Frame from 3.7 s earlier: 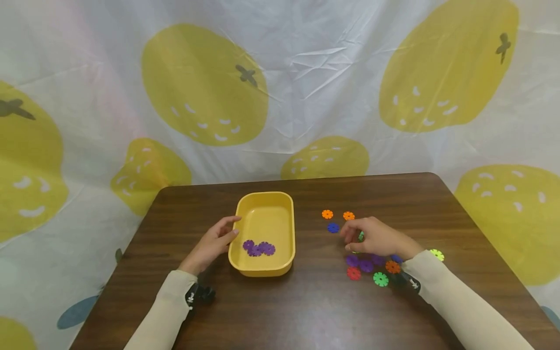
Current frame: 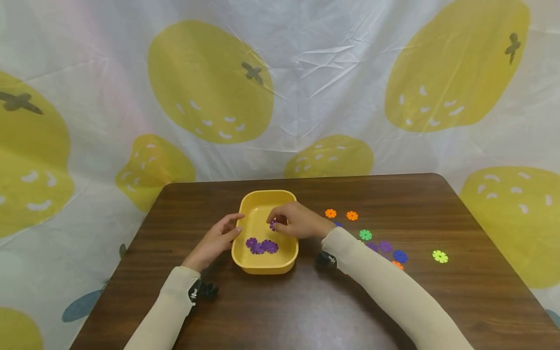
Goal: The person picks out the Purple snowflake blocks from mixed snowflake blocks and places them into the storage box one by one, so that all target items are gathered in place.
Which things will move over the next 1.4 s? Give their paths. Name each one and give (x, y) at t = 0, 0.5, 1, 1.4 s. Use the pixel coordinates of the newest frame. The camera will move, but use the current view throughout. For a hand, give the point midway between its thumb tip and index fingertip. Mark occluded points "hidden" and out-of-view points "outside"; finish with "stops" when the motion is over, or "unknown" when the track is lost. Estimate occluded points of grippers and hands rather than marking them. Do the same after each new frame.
purple snowflake block: (274, 225) (276, 245) stops
right hand: (274, 223) (278, 219) (285, 215) (293, 215)

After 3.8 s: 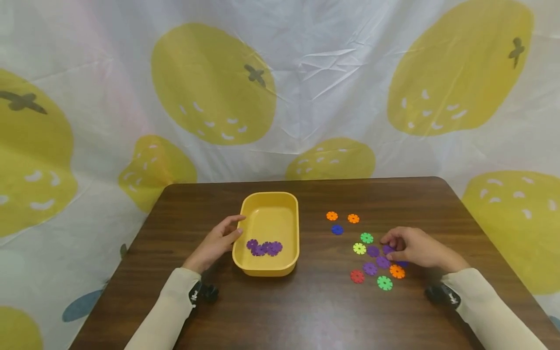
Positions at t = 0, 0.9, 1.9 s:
purple snowflake block: (388, 250) (388, 239) (350, 213)
right hand: (381, 247) (379, 240) (343, 214)

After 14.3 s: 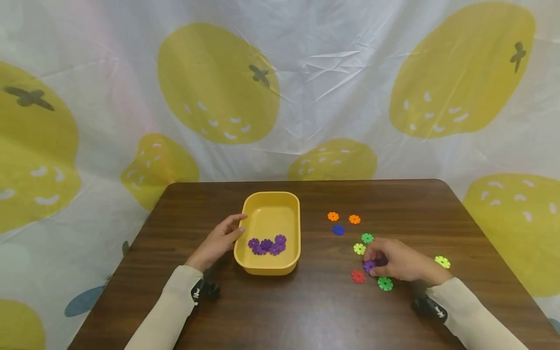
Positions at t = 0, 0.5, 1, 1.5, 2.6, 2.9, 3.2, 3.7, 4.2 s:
purple snowflake block: (369, 265) (362, 257) (352, 244) (338, 232) (282, 219) (272, 225) (269, 233) stops
right hand: (365, 263) (357, 254) (346, 241) (333, 231) (283, 216) (274, 222) (272, 228) (275, 224) (283, 220)

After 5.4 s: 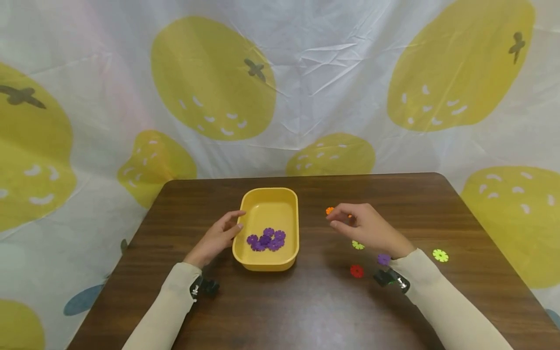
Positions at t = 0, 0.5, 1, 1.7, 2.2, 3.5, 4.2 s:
purple snowflake block: (384, 259) (384, 259) (384, 259) (380, 257) (381, 256) (357, 228) (327, 218)
right hand: (329, 221) (357, 232) (376, 245) (376, 253) (375, 253) (352, 227) (323, 215)

